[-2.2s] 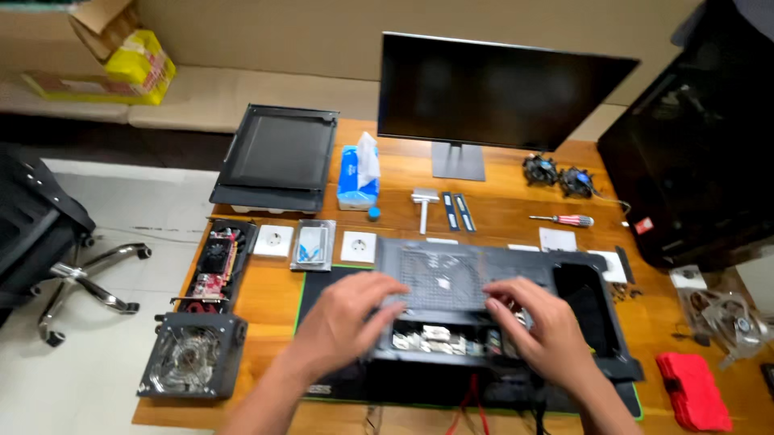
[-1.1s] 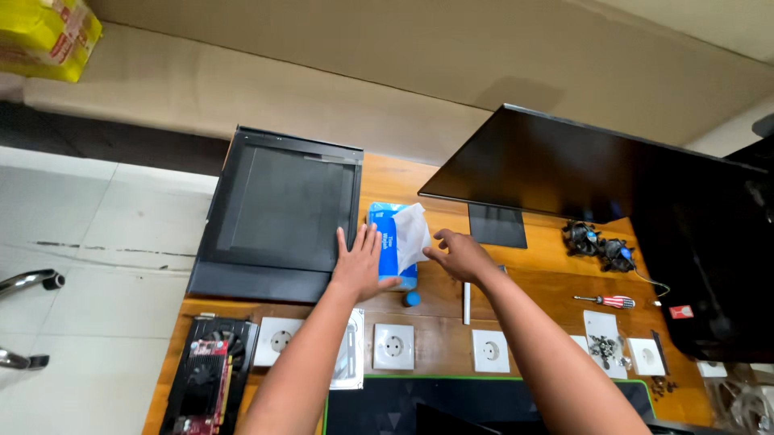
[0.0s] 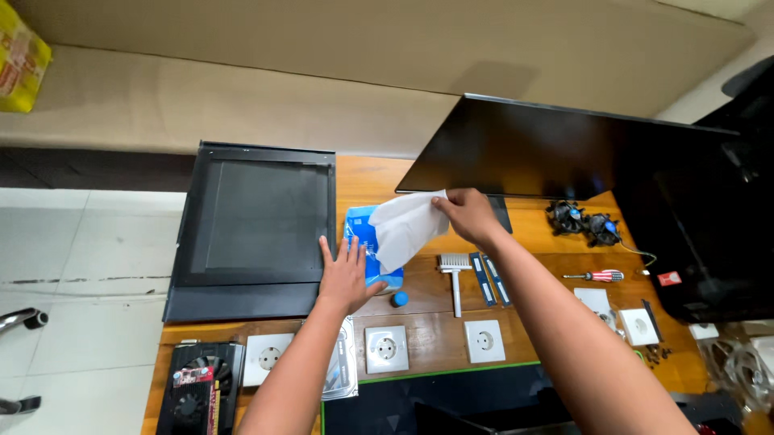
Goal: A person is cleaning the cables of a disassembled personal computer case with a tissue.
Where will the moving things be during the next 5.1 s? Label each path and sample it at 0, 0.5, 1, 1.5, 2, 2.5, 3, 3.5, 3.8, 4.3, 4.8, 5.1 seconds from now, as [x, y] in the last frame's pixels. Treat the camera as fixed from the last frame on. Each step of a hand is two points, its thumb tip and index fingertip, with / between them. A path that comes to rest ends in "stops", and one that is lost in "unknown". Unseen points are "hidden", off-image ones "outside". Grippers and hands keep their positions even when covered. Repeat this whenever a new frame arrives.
white tissue: [408, 227] [423, 243] [456, 293] [538, 368] outside outside outside outside outside outside outside outside
left hand: [388, 283]/[364, 248] [387, 278]/[366, 254] [437, 260]/[470, 275] outside/[607, 389] outside outside outside outside outside outside outside outside
right hand: [434, 202]/[435, 207] [466, 220]/[460, 225] [550, 288]/[538, 288] outside outside outside outside outside outside outside outside outside

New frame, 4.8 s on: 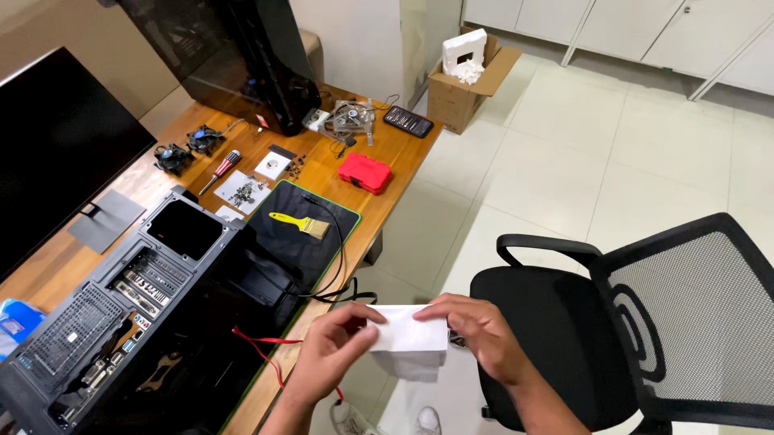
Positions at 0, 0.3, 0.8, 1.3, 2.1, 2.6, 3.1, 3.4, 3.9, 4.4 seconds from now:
white tissue: [409, 338] [410, 335] [415, 335] [418, 337] [417, 319] [424, 306] [415, 277] [422, 243] [431, 217] [367, 203]
black cable with blue connector: [341, 245] [341, 245] [341, 245] [341, 245] [341, 245] [341, 245] [341, 245] [337, 262] [315, 204] [350, 220]
left hand: [370, 324]/[385, 327] [388, 323]/[391, 314] [393, 317]/[398, 312] [384, 319]/[397, 319] [394, 316]/[398, 323] [412, 323]/[409, 310] [381, 285]/[383, 291] [329, 221]/[329, 225] [317, 203]/[311, 205] [348, 222]/[354, 221]
right hand: [454, 316]/[419, 321] [432, 324]/[419, 280] [435, 319]/[426, 312] [455, 325]/[427, 323] [432, 318]/[420, 316] [421, 295]/[417, 273] [403, 274]/[400, 271] [410, 238]/[409, 239] [424, 212]/[422, 217] [365, 201]/[366, 207]

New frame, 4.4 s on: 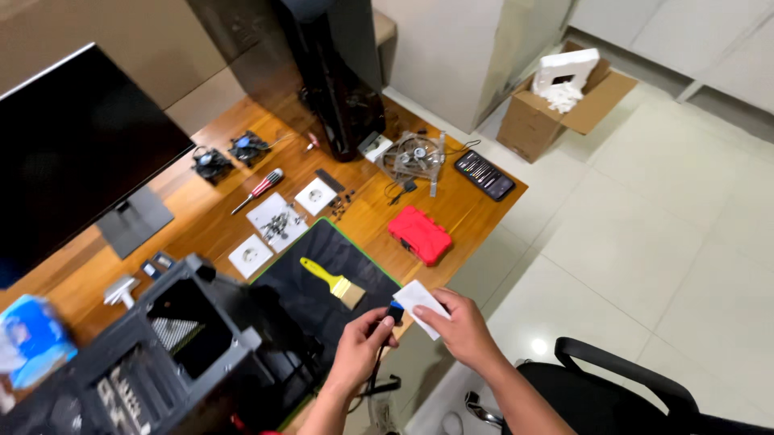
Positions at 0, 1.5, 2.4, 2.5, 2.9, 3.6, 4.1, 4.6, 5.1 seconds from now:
white tissue: [420, 306] outside outside outside outside outside outside outside outside
black cable with blue connector: [393, 315] outside outside outside outside outside outside outside outside
left hand: [391, 318]/[398, 313] outside outside outside outside outside outside outside outside
right hand: [418, 305]/[417, 309] outside outside outside outside outside outside outside outside

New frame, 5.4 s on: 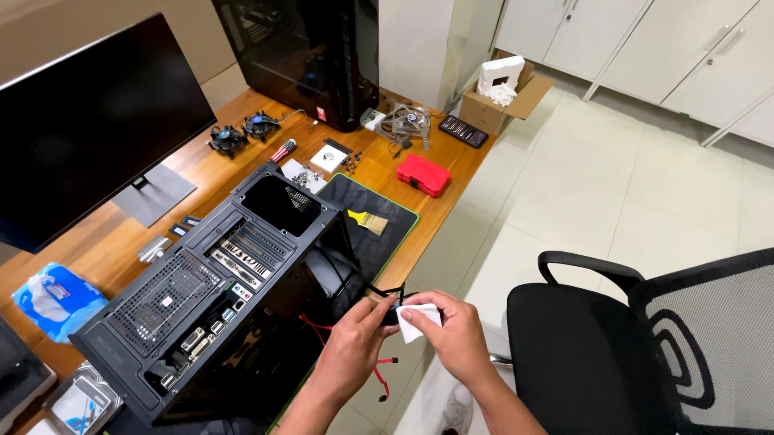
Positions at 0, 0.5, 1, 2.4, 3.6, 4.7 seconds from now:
left hand: [392, 326]/[397, 296] [384, 327]/[398, 304] [385, 329]/[398, 308] [376, 315]/[375, 341] [384, 323]/[390, 313] [386, 326]/[396, 319]

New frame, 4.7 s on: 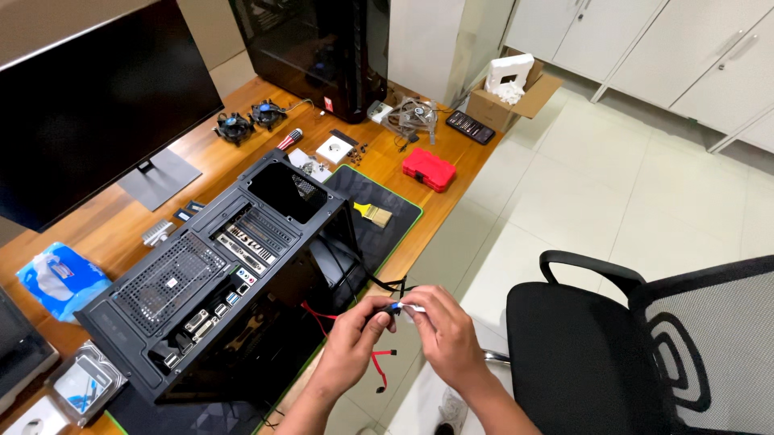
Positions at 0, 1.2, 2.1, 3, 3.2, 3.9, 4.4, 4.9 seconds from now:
white tissue: [414, 311] [417, 319] [413, 324] [411, 328] [410, 328] [408, 319] [421, 315] [405, 318]
left hand: [388, 316]/[398, 309] [388, 318]/[388, 332] [381, 311]/[379, 333] [369, 306]/[373, 326] [374, 307]/[373, 333] [391, 319]/[390, 309] [393, 313]/[391, 309] [388, 318]/[386, 316]
right hand: [413, 309]/[404, 303] [408, 310]/[397, 310] [405, 313]/[395, 312] [404, 321]/[393, 319] [406, 315]/[396, 314] [403, 311]/[399, 308] [411, 309]/[408, 303] [403, 307]/[400, 301]

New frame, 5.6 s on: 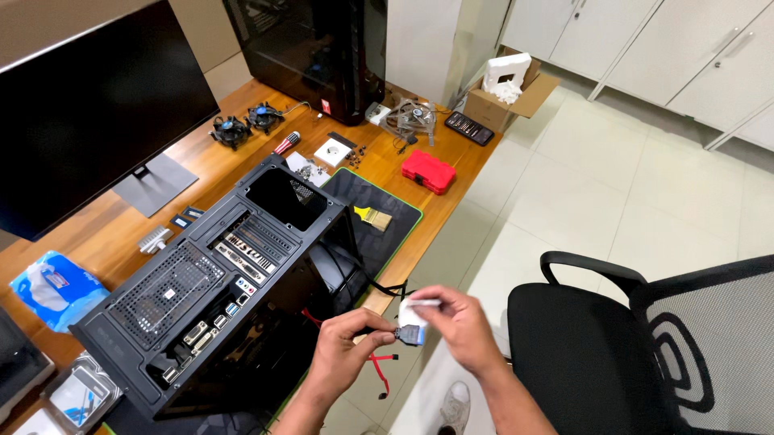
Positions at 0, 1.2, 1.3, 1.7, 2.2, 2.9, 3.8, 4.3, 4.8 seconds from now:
white tissue: [417, 311] [419, 298] [408, 308] [388, 307] [379, 302] [414, 273] [407, 265] [424, 294] [427, 296]
black cable with blue connector: [408, 335] [392, 305] [385, 301] [388, 293] [381, 285] [384, 278] [372, 280] [418, 314] [409, 300]
left hand: [393, 334]/[393, 332] [381, 312]/[387, 326] [376, 311]/[383, 321] [376, 305]/[384, 318] [372, 297]/[380, 304] [373, 291]/[377, 286] [368, 294]/[372, 293] [414, 323]/[407, 319] [408, 303]/[410, 294]
right hand: [421, 303]/[416, 294] [412, 298]/[412, 293] [408, 302]/[409, 295] [392, 307]/[390, 296] [387, 302]/[378, 295] [409, 277]/[399, 270] [399, 261]/[400, 255] [421, 294]/[412, 289] [422, 294]/[418, 286]

